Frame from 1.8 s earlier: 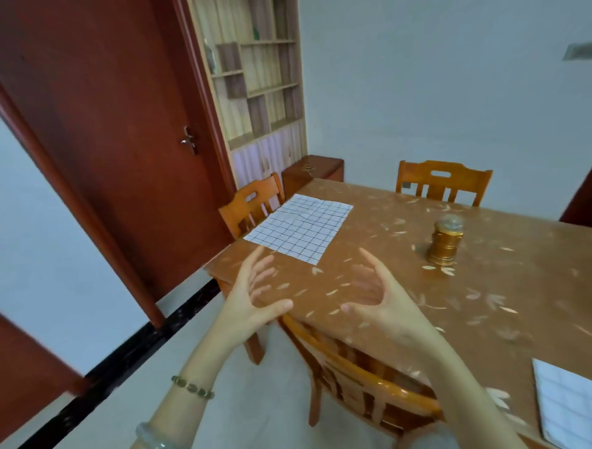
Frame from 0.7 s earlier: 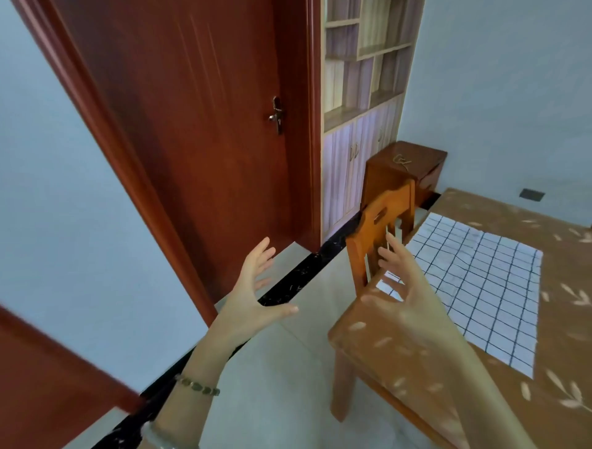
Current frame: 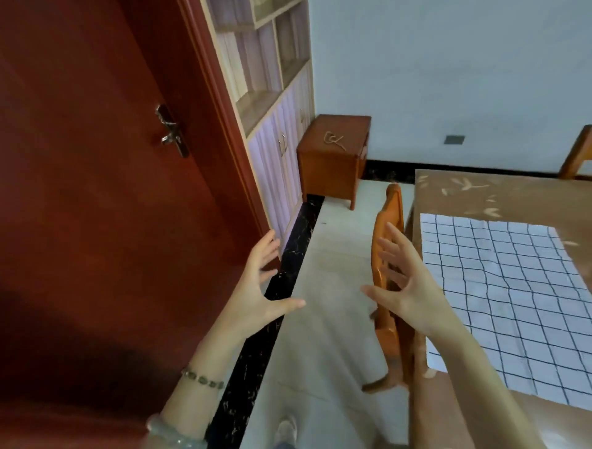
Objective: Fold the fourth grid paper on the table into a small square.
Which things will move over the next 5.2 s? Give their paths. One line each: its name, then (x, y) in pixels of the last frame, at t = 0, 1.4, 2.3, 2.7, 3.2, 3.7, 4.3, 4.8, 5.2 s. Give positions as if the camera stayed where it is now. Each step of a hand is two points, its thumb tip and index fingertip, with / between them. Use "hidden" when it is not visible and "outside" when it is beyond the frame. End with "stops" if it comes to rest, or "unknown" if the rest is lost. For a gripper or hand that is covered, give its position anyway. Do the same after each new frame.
white grid paper: (504, 296) (504, 296) (488, 295) (484, 301) (514, 288) (496, 268) (477, 284) (473, 291) (470, 295)
left hand: (309, 301)/(276, 228) (456, 186)/(493, 160) (541, 232)/(546, 225) (549, 235)/(546, 232) (572, 212)/(570, 211) (499, 194)/(502, 194) (447, 206)/(454, 211) (524, 263)/(531, 267) (521, 271)/(516, 272)
right hand: (359, 290)/(384, 223) (473, 214)/(538, 204) outside outside outside (580, 371)/(575, 359) (476, 369)/(487, 366) (561, 377)/(573, 392) (553, 382)/(548, 385)

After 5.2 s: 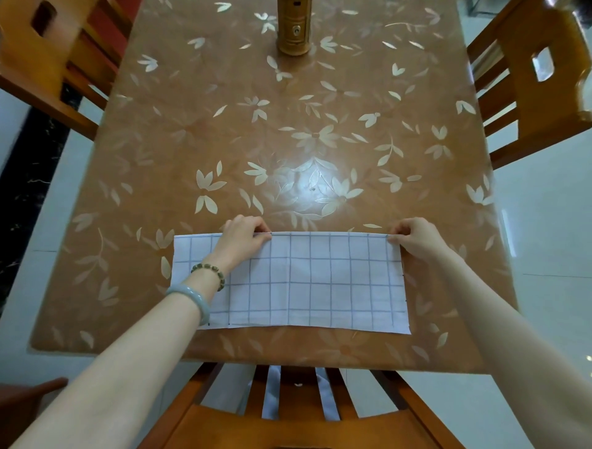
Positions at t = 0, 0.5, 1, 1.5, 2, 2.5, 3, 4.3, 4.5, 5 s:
white grid paper: (291, 280) (292, 278) (292, 276) (293, 275) (291, 275) (263, 272) (289, 274) (325, 281) stops
left hand: (270, 230)/(268, 234) (286, 262)/(281, 235) (267, 267)/(254, 238) (191, 267)/(160, 255) (197, 267)/(181, 270) (166, 255)/(163, 252) (236, 246)/(228, 249) (307, 264)/(292, 233) (313, 268)/(297, 234) (312, 271)/(297, 234)
right hand: (391, 238)/(394, 243) (350, 237)/(344, 217) (334, 249)/(338, 232) (317, 261)/(315, 239) (289, 283)/(288, 241) (267, 290)/(272, 245) (262, 292)/(268, 245) (375, 272)/(372, 268) (375, 271)/(374, 269) (369, 274)/(375, 247)

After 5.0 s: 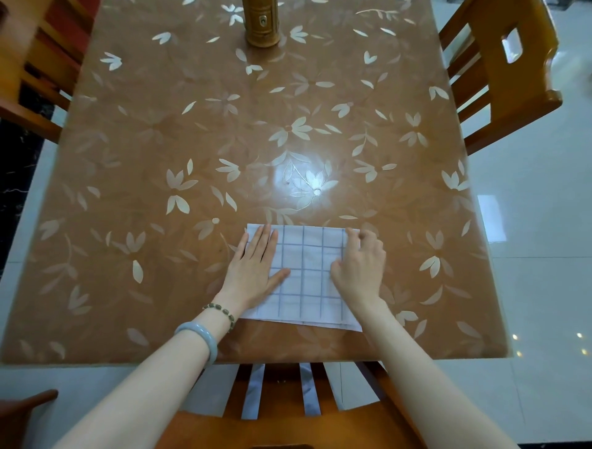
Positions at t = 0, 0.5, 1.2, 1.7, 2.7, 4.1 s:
white grid paper: (302, 275) (302, 275) (303, 275) (301, 275) (327, 275) (334, 276)
left hand: (288, 267)/(272, 229) (285, 270)/(270, 229) (256, 267)/(236, 237) (258, 266)/(241, 257) (311, 301)/(309, 243) (325, 305)/(318, 237)
right hand: (345, 266)/(351, 238) (329, 249)/(334, 233) (343, 254)/(354, 232) (305, 275)/(301, 264) (303, 294)/(304, 252) (358, 257)/(356, 241)

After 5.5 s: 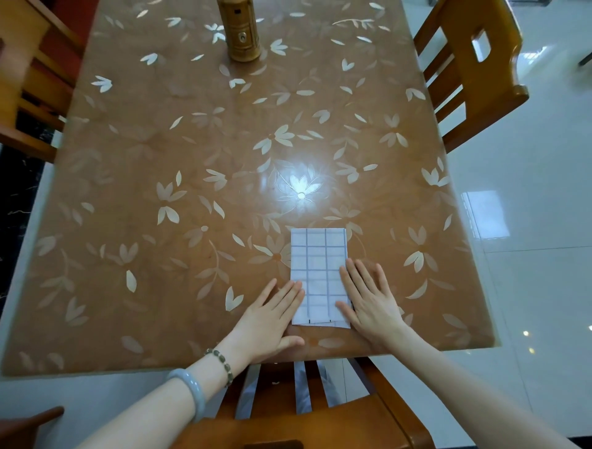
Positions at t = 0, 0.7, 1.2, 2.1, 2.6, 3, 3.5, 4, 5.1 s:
white grid paper: (320, 277) (322, 276) (316, 290) (359, 324) (579, 408) outside outside outside outside
left hand: (304, 337)/(295, 296) (308, 269)/(298, 258) (304, 275)/(321, 264) (301, 308)/(303, 299) (507, 358)/(496, 346) outside outside outside outside
right hand: (340, 296)/(347, 270) (334, 291)/(331, 276) (340, 245)/(339, 224) (409, 349)/(407, 338) outside outside outside outside outside

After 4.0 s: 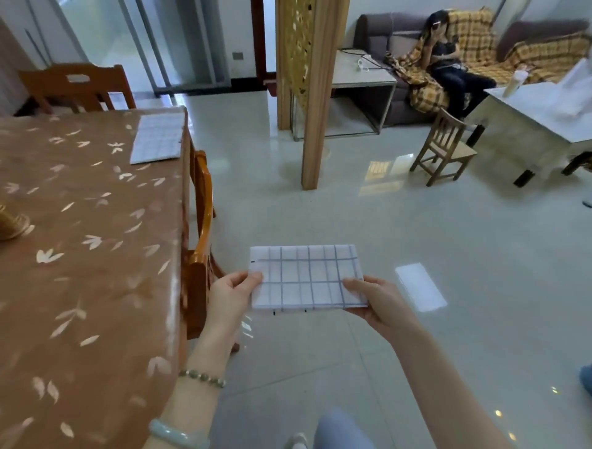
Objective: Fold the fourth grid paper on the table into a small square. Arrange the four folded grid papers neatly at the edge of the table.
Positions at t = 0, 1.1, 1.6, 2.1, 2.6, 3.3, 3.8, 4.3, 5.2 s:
white grid paper: (307, 277) (256, 125) (217, 98) (184, 98) (161, 107) (169, 123) (162, 110) stops
white grid paper: (155, 151) (155, 151) (155, 151) (155, 151) (155, 151) (155, 151) (155, 151) (157, 151) (158, 167)
left hand: (262, 272)/(263, 274) (231, 109)/(235, 110) (192, 79)/(197, 86) (169, 88)/(169, 85) (140, 95)/(139, 91) (144, 111)/(138, 112) (127, 109)/(116, 114) (156, 138)/(140, 144) (158, 161)/(145, 164)
right hand: (343, 283)/(338, 281) (276, 110)/(274, 112) (232, 81)/(229, 81) (198, 77)/(196, 79) (179, 91)/(178, 92) (182, 112)/(184, 112) (171, 95)/(171, 93) (175, 125)/(163, 130) (174, 141)/(164, 153)

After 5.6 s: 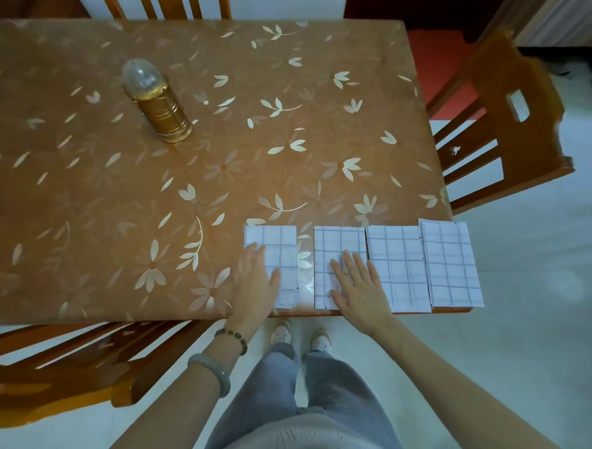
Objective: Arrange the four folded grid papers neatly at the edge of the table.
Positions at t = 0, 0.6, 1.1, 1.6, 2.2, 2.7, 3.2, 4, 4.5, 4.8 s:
white grid paper: (450, 263) (450, 263) (450, 263) (450, 263) (445, 264) (437, 266) stops
white grid paper: (340, 266) (334, 266) (328, 263) stops
left hand: (277, 265)/(264, 244) (335, 304)/(323, 273) (369, 297)/(354, 266) (391, 296)/(384, 253) (384, 290)/(371, 251) (387, 293)/(375, 253) (383, 292)/(374, 251) (384, 289)/(370, 251) stops
right hand: (331, 282)/(337, 264) (343, 291)/(352, 284) (387, 291)/(393, 274) (405, 315)/(409, 305) (474, 275)/(492, 264) (446, 277)/(465, 257) (444, 276)/(463, 256) (469, 267)/(467, 269) (464, 262)/(463, 268) (461, 268)/(464, 272)

